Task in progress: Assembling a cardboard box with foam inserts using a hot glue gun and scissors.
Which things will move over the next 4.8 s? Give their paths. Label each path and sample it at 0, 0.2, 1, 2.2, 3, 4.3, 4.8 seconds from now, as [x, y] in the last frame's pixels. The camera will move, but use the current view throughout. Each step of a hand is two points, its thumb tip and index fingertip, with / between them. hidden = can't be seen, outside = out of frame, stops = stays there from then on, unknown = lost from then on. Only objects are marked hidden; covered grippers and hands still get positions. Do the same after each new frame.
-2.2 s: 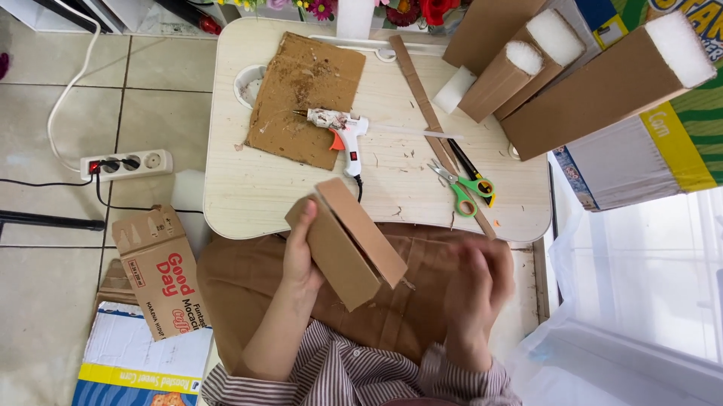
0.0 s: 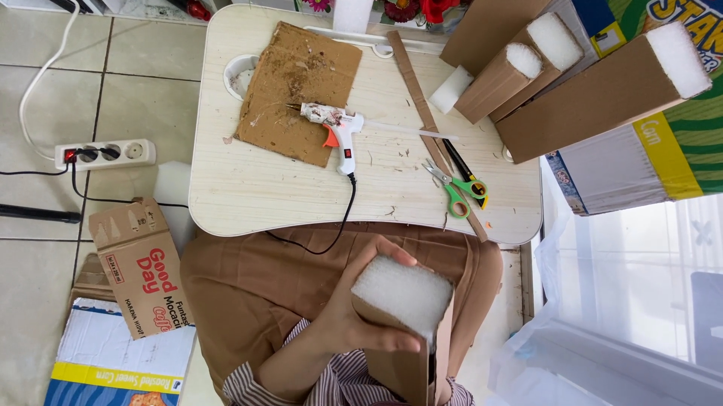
cardboard-wrapped white foam block: [404, 316] [398, 302] [373, 278] [362, 264] [363, 275] [363, 254] [365, 238]
left hand: [411, 357]/[406, 264] [413, 336]/[401, 257] [392, 321]/[371, 245] [388, 286]/[363, 227] [371, 235]/[364, 215] [389, 303]/[354, 236] [394, 293]/[334, 207]

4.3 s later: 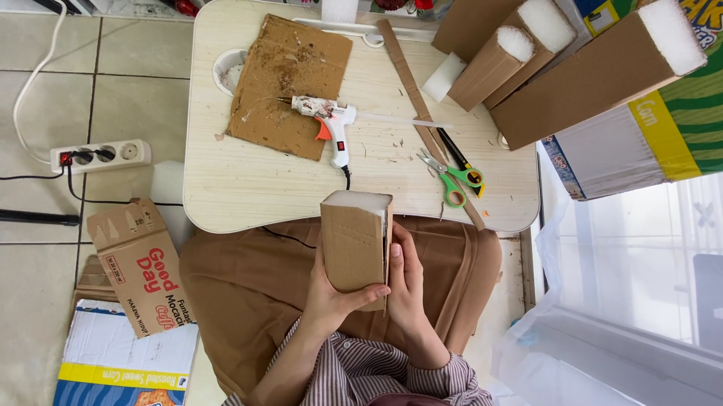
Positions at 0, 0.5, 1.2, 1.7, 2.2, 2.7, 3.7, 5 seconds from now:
cardboard-wrapped white foam block: [357, 246] [359, 230] [378, 258] [382, 258] [380, 264] [387, 250] [355, 218] [363, 230]
green-handled scissors: [447, 173] [447, 173] [447, 173] [447, 173] [447, 173] [447, 173] [447, 174] [422, 237]
left hand: [385, 293]/[348, 228] [390, 283]/[326, 199] [380, 296]/[330, 228] [402, 314]/[352, 221] [419, 315]/[362, 242] [397, 298]/[343, 207] [364, 244]/[338, 194] [376, 257]/[347, 211]
right hand: [394, 248]/[386, 224] [384, 268]/[391, 258] [380, 293]/[402, 271] [383, 271]/[399, 254] [400, 272]/[405, 242] [388, 290]/[399, 238] [449, 196]/[470, 182] [428, 267]/[444, 249]

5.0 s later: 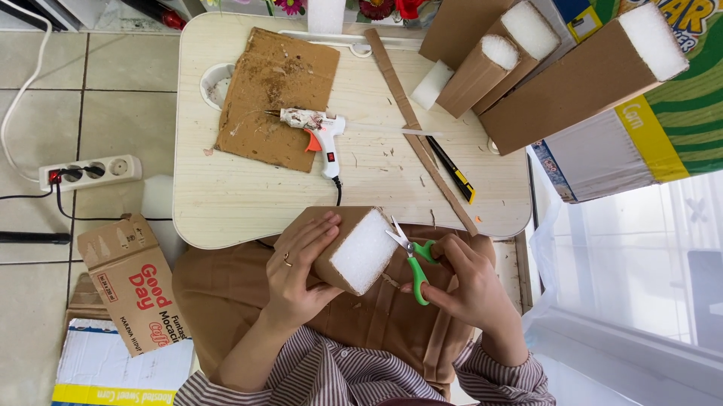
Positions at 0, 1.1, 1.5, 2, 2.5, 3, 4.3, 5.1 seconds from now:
cardboard-wrapped white foam block: [352, 248] [349, 244] [350, 244] [353, 251] [352, 249] [352, 251] [357, 262] [358, 266]
green-handled scissors: [412, 251] [414, 250] [419, 251] [413, 251] [411, 249] [428, 256] [444, 227] [409, 262]
left hand: [367, 274]/[336, 230] [363, 269]/[331, 225] [363, 271]/[328, 226] [367, 277]/[337, 232] [366, 275]/[335, 229] [364, 279]/[333, 230] [365, 291]/[340, 241] [368, 289]/[343, 245]
right hand: [421, 280]/[436, 261] [420, 273]/[436, 268] [413, 289]/[437, 265] [417, 282]/[436, 270] [417, 277]/[435, 272] [422, 299]/[444, 271] [429, 234]/[446, 218] [415, 293]/[434, 282]

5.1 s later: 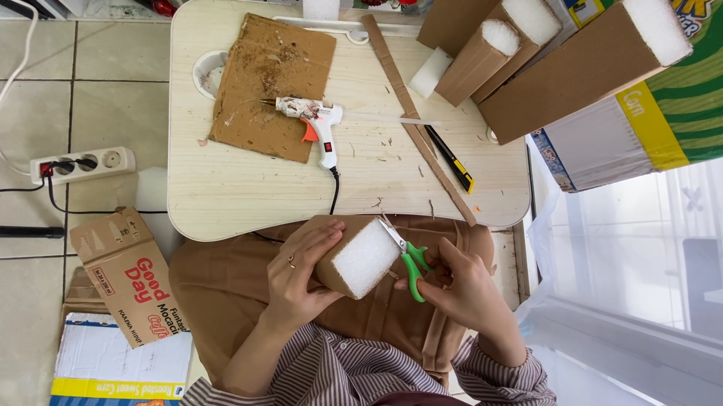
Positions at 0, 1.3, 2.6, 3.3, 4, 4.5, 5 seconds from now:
cardboard-wrapped white foam block: [355, 256] [353, 258] [350, 267] [351, 264] [353, 282] stops
green-handled scissors: [407, 251] [405, 250] [445, 211] [425, 231] [427, 264] stops
left hand: [365, 279]/[339, 235] [361, 275]/[335, 237] [359, 279]/[341, 232] [358, 297]/[341, 236] [353, 310]/[351, 250] stops
right hand: [413, 283]/[432, 271] [407, 285]/[428, 264] [410, 250]/[418, 210] [414, 264]/[429, 226] [450, 279]/[450, 254] [450, 281]/[454, 259] [447, 282]/[455, 262]

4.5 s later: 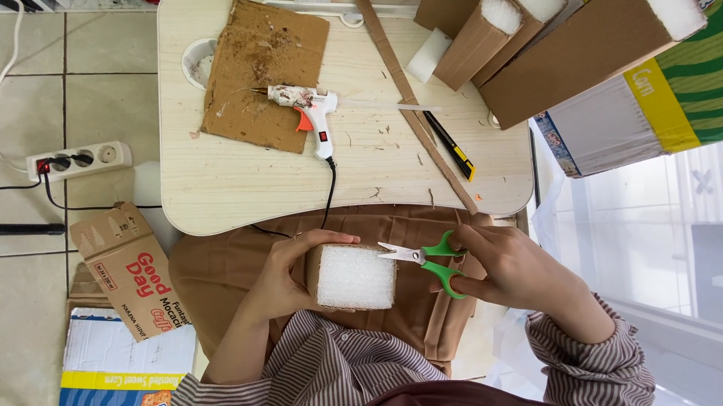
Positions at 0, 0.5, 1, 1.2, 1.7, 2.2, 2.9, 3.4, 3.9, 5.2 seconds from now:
cardboard-wrapped white foam block: [351, 275] [351, 273] [353, 275] [351, 277] [341, 256] [344, 258] [356, 263] [354, 256] [365, 237] [383, 243]
green-handled scissors: [425, 257] [424, 258] [427, 258] [427, 258] [439, 164] [394, 150] stops
left hand: [349, 305]/[348, 243] [349, 307]/[350, 239] [350, 308]/[351, 243] [350, 310]/[352, 243] [347, 264]/[336, 219] [347, 235]/[339, 218] [374, 236]/[348, 189] [359, 222]/[341, 187] [390, 253]/[343, 192] [391, 272]/[357, 201]
right hand: [451, 274]/[455, 251] [449, 274]/[457, 254] [445, 275]/[467, 263] [449, 272]/[469, 264] [447, 191]/[471, 169] [404, 176]/[406, 166] [377, 222]/[372, 184] [370, 225]/[373, 186] [390, 240]/[394, 197] [399, 245]/[405, 206]

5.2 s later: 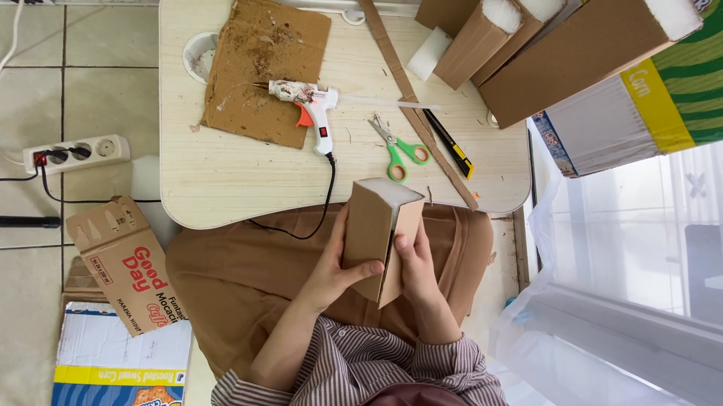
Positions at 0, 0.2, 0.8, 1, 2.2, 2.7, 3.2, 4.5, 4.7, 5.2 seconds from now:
cardboard-wrapped white foam block: [381, 237] [380, 234] [360, 221] [359, 215] [318, 182] [309, 184] [293, 190] [196, 194] [199, 193] [223, 195]
white hot glue gun: [311, 97] [311, 97] [311, 97] [311, 97] [311, 97] [311, 97] [311, 97] [315, 97] [327, 110] [368, 195]
left hand: [389, 263]/[355, 195] [396, 261]/[356, 191] [392, 256]/[338, 191] [391, 255]/[335, 187] [308, 184]/[315, 175] [309, 181]/[292, 178] [343, 205]/[261, 182] [209, 203]/[151, 194] [210, 203]/[153, 192] [229, 209]/[185, 185]
right hand: [397, 239]/[403, 201] [398, 232]/[401, 198] [388, 221]/[378, 198] [386, 221]/[380, 203] [390, 234]/[403, 213] [385, 199]/[372, 204] [341, 243]/[347, 187] [320, 129]/[340, 115] [331, 148]/[335, 131] [386, 213]/[371, 205]

